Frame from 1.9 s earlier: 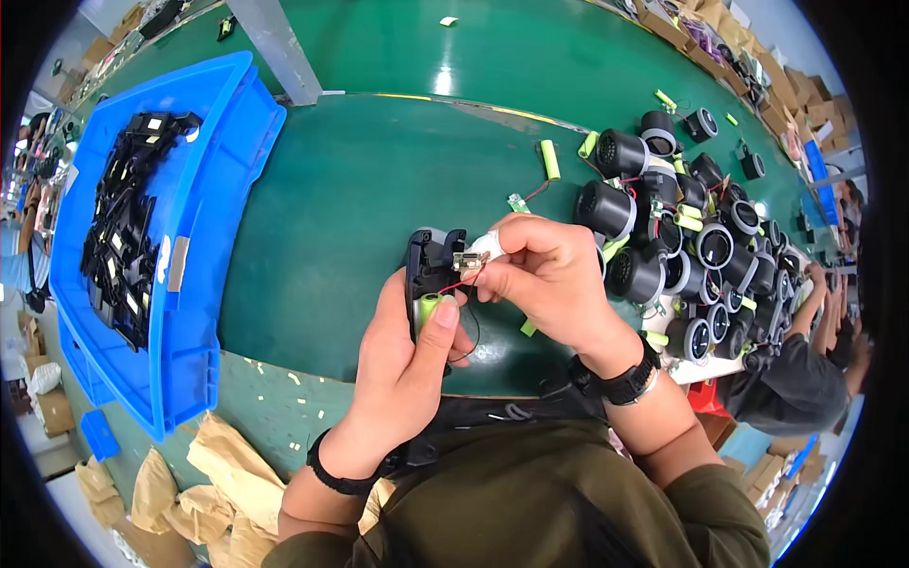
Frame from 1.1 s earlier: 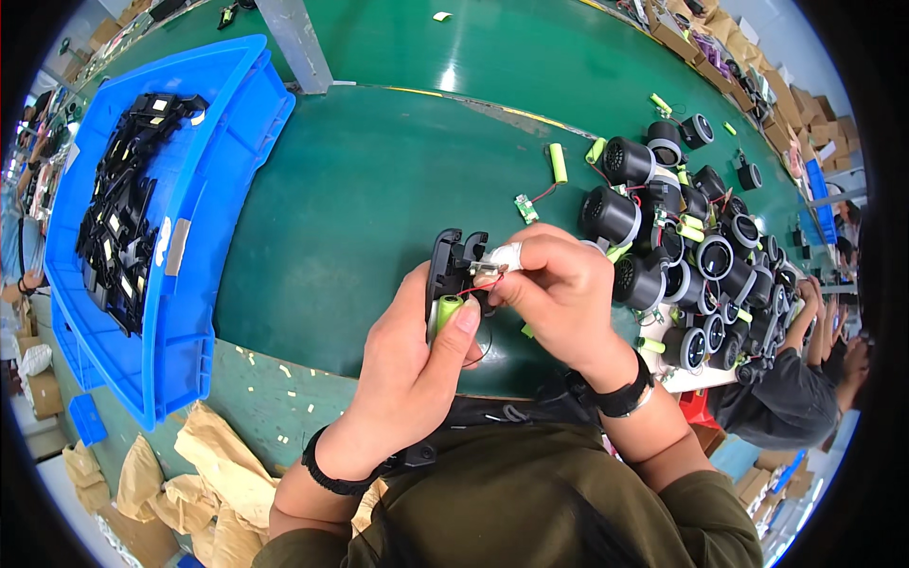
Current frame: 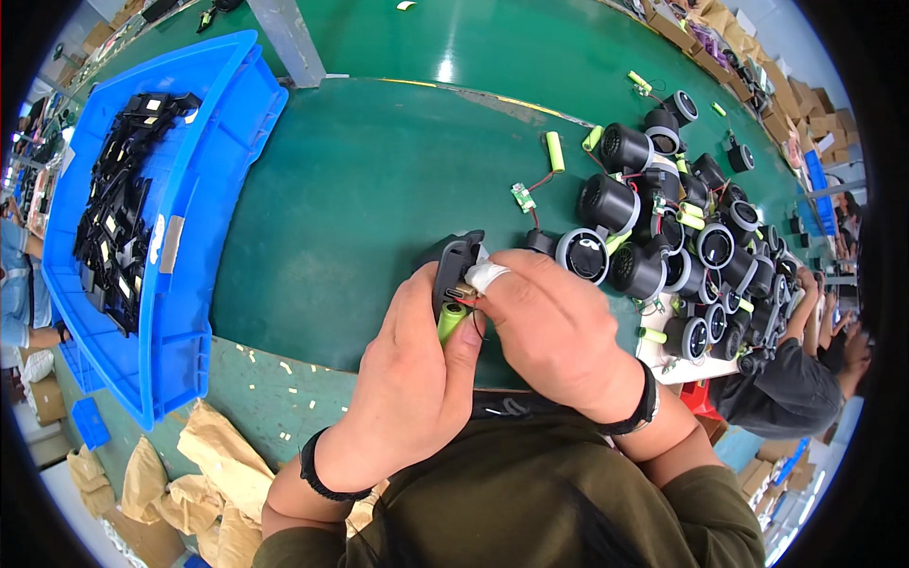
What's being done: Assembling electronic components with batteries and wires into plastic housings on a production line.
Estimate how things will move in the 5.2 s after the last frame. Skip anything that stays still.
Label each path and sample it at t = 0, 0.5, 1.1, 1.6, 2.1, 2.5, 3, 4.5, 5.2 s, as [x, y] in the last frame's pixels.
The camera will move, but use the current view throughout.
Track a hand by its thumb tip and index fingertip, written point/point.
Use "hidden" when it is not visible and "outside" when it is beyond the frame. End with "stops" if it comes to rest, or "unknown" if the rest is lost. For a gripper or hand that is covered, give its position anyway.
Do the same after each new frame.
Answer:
black plastic handle housing: [453, 277] [474, 240] [481, 25] [354, 7] stops
black fan head with wired battery: [433, 257] [490, 137] [525, 65] outside stops
black plastic handle housing: hidden hidden hidden hidden hidden hidden [109, 186] [473, 205] [437, 205]
yellow tape backing paper: hidden hidden hidden hidden hidden hidden hidden [466, 221] [574, 118]
left hand: [467, 327]/[445, 266] [489, 285]/[475, 242] [482, 12]/[490, 31] [375, 5]/[359, 23] [144, 245]/[134, 235] [155, 272]/[150, 261] [109, 195]/[107, 183] [421, 140]/[496, 164] [392, 147]/[472, 171]
right hand: [485, 314]/[485, 271] [510, 280]/[510, 241] [608, 222]/[620, 188] [580, 289]/[585, 271] [535, 322]/[541, 302] [516, 336]/[515, 314] [536, 347]/[539, 326] [513, 264]/[510, 232] [602, 129]/[605, 99]

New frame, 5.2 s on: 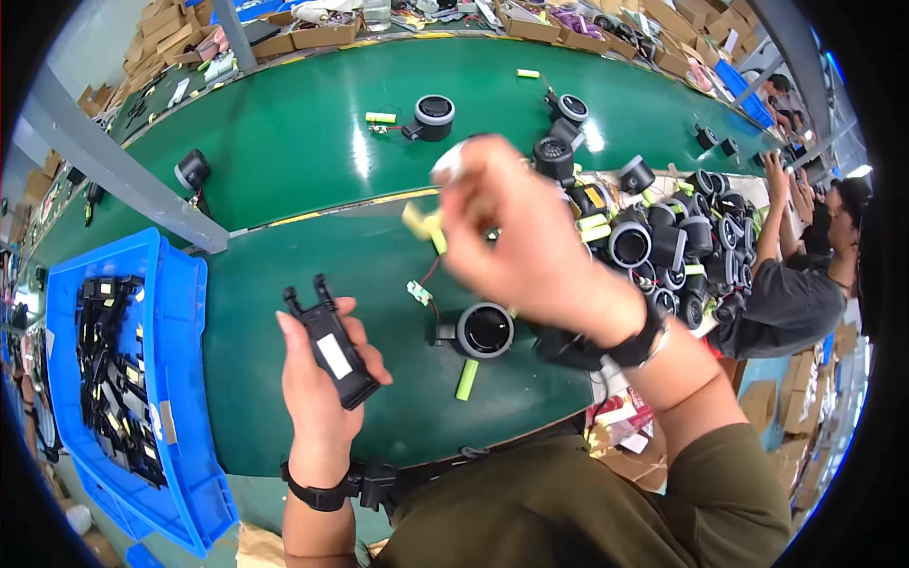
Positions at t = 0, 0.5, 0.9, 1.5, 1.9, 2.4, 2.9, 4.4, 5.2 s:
black plastic handle housing: [334, 348] [312, 350] [284, 350] [298, 409] [315, 406] [318, 418] [327, 417] [348, 409] [344, 406]
black fan head with wired battery: [433, 116] [418, 126] [382, 225] [359, 311] [359, 311] [359, 311] [345, 362] hidden hidden
yellow tape backing paper: [420, 222] [255, 166] [195, 149] stops
left hand: [282, 318]/[354, 305] [266, 331]/[320, 319] [242, 336]/[292, 317] [251, 391]/[301, 366] [271, 391]/[315, 361] [273, 396]/[318, 369] [327, 402]/[331, 381] [376, 413]/[371, 389] [381, 414]/[336, 372]
right hand: [441, 230]/[430, 203] [421, 141]/[407, 108] [414, 235]/[362, 220] [362, 358]/[361, 339] [348, 410]/[325, 375] [364, 366]/[344, 346] [366, 370]/[361, 364] [399, 399]/[376, 386] [396, 423]/[380, 411]

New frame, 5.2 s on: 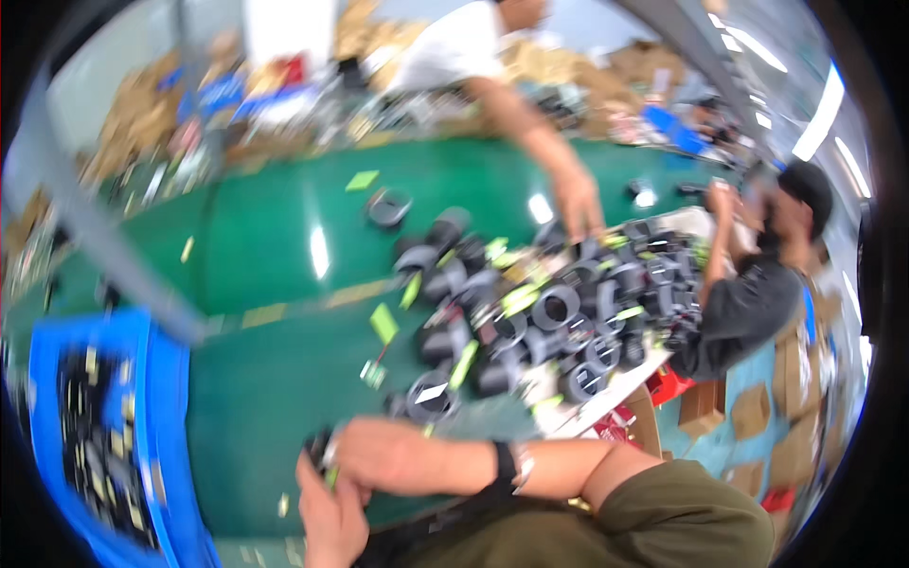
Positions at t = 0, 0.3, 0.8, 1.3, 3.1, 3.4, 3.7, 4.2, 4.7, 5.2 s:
black plastic handle housing: [322, 457] [338, 475] [286, 444] [230, 252] [211, 263] stops
black fan head with wired battery: hidden hidden [318, 418] [266, 232] [227, 220] stops
black fan head with wired battery: [388, 209] [388, 209] [388, 209] [363, 216] hidden hidden hidden hidden hidden hidden
black fan head with wired battery: [449, 227] [449, 227] [449, 227] [449, 227] [449, 227] [449, 227] [449, 227] [407, 245] [373, 246] [350, 250]
black fan head with wired battery: hidden [559, 201] [559, 201] [559, 201] [559, 201] [559, 201] [491, 224] [477, 223] [500, 216] [568, 154]
left hand: [354, 466]/[315, 434] [339, 463]/[338, 455] [262, 411]/[272, 410] [222, 220]/[238, 229] unknown
right hand: [368, 474]/[353, 461] [361, 473]/[350, 461] [442, 422]/[424, 400] [366, 248]/[351, 217] [628, 284]/[622, 251] [525, 244]/[505, 216] [507, 265]/[481, 226] [485, 262]/[467, 225] [489, 250]/[485, 214] [550, 187]/[557, 151]

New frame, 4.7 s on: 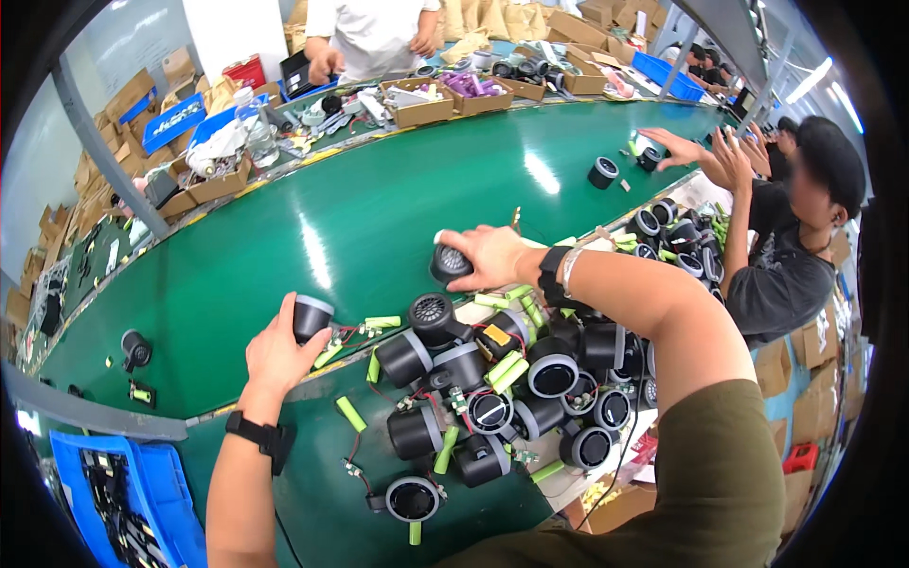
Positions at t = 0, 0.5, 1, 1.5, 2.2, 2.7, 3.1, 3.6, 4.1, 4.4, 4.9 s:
black fan head with wired battery: [310, 318] [289, 327] [278, 348] [260, 353] [367, 423] [321, 496] stops
black fan head with wired battery: [453, 263] [538, 171] [725, 217] [709, 276] hidden hidden hidden hidden hidden hidden hidden
black plastic handle housing: hidden hidden hidden hidden hidden hidden hidden [92, 516] [355, 554] [326, 558] [327, 562]
yellow tape backing paper: hidden hidden hidden hidden hidden hidden hidden hidden outside [330, 564] outside
left hand: [325, 337]/[289, 295] [299, 342]/[268, 302] [280, 363]/[256, 313] [261, 366]/[236, 322] [373, 445]/[337, 395] [147, 567]/[126, 546] [169, 514]/[149, 498] [101, 517]/[92, 515] outside/[268, 543] [269, 552]/[295, 511] [275, 556]/[299, 516]
right hand: [455, 285]/[443, 238] [519, 203]/[523, 147] [709, 225]/[724, 199] [691, 283]/[715, 257] [681, 327]/[686, 305] [455, 540]/[449, 533] [450, 533]/[446, 527] [409, 564]/[407, 557] outside/[351, 546] [369, 558]/[354, 551] outside

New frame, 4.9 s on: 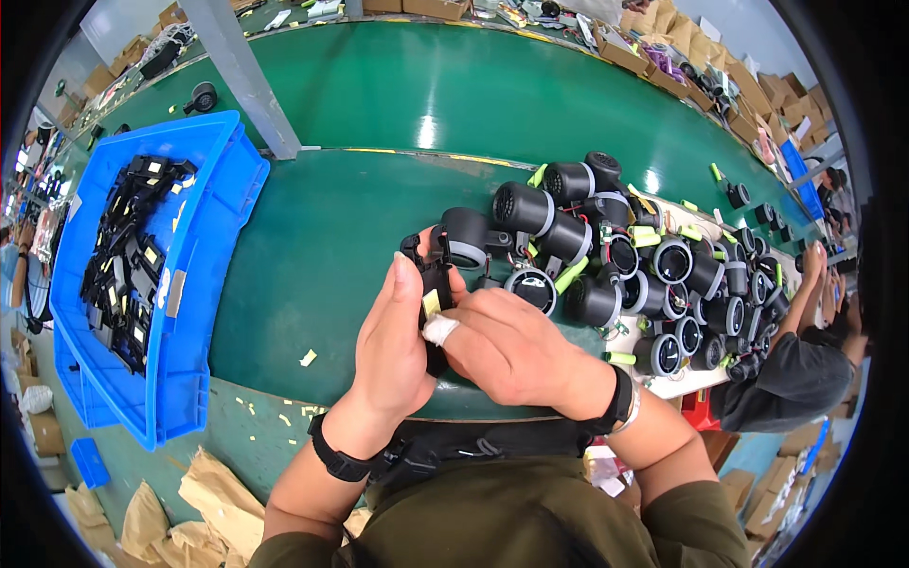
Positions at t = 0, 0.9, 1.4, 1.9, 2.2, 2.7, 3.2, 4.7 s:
black plastic handle housing: [432, 298] [374, 303] [380, 346] [377, 355] [458, 280] [395, 307] [340, 351] [405, 369]
black fan head with wired battery: [530, 291] [530, 291] [513, 313] [499, 378] [622, 339] [548, 379] [465, 258] [465, 258]
yellow tape backing paper: [432, 304] [539, 104] [444, 74] [444, 74] [444, 74] [444, 74] [444, 74] hidden
left hand: [382, 255]/[439, 230] [341, 257]/[389, 242] [345, 302]/[385, 291] [343, 317]/[383, 297] [471, 265]/[477, 259] [398, 266]/[408, 256] [320, 312]/[343, 305] [388, 320]/[426, 333]
right hand: [453, 345]/[438, 326] [560, 125]/[563, 100] [512, 345]/[516, 298] [508, 398]/[495, 349] [655, 330]/[612, 292] [581, 378]/[550, 323] [439, 345]/[442, 325] [423, 376]/[419, 365]

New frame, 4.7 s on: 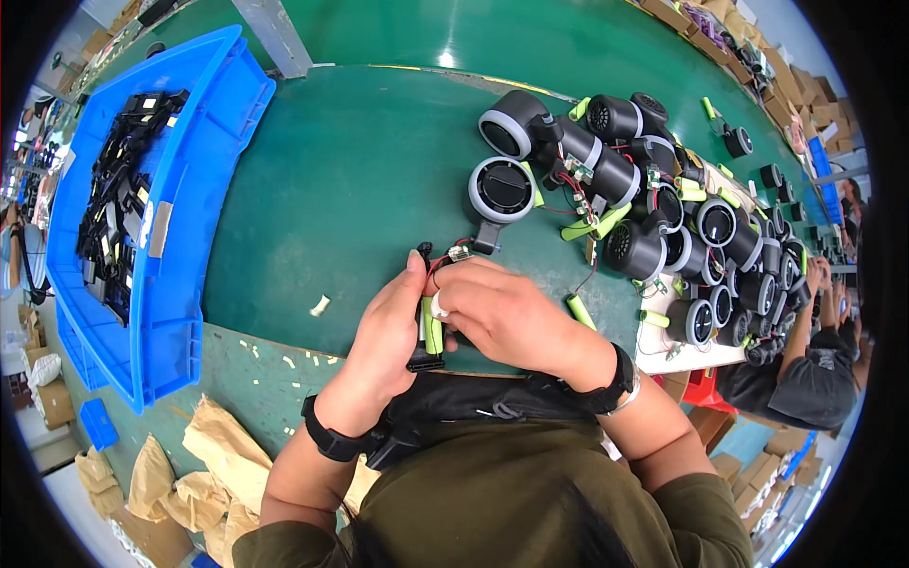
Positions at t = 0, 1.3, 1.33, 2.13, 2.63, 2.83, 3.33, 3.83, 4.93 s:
black plastic handle housing: [425, 312] [412, 303] [414, 303] [436, 318] [437, 311] [441, 310] [439, 307] [441, 304] [449, 297]
black fan head with wired battery: [501, 190] [487, 205] [490, 207] [480, 267] [502, 250] [501, 250] [493, 253] [479, 253] [481, 258]
left hand: [408, 253]/[451, 271] [417, 291]/[427, 264] [419, 291]/[432, 264] [403, 257]/[469, 273] [398, 255]/[470, 272] [409, 253]/[479, 270] [409, 265]/[472, 275] [397, 269]/[477, 267] [454, 334]/[451, 259]
right hand: [447, 322]/[444, 309] [482, 285]/[478, 266] [481, 279]/[480, 262] [476, 280]/[478, 278] [468, 300]/[475, 283] [468, 300]/[482, 280] [478, 309]/[482, 294] [468, 313]/[470, 290] [481, 322]/[477, 294]

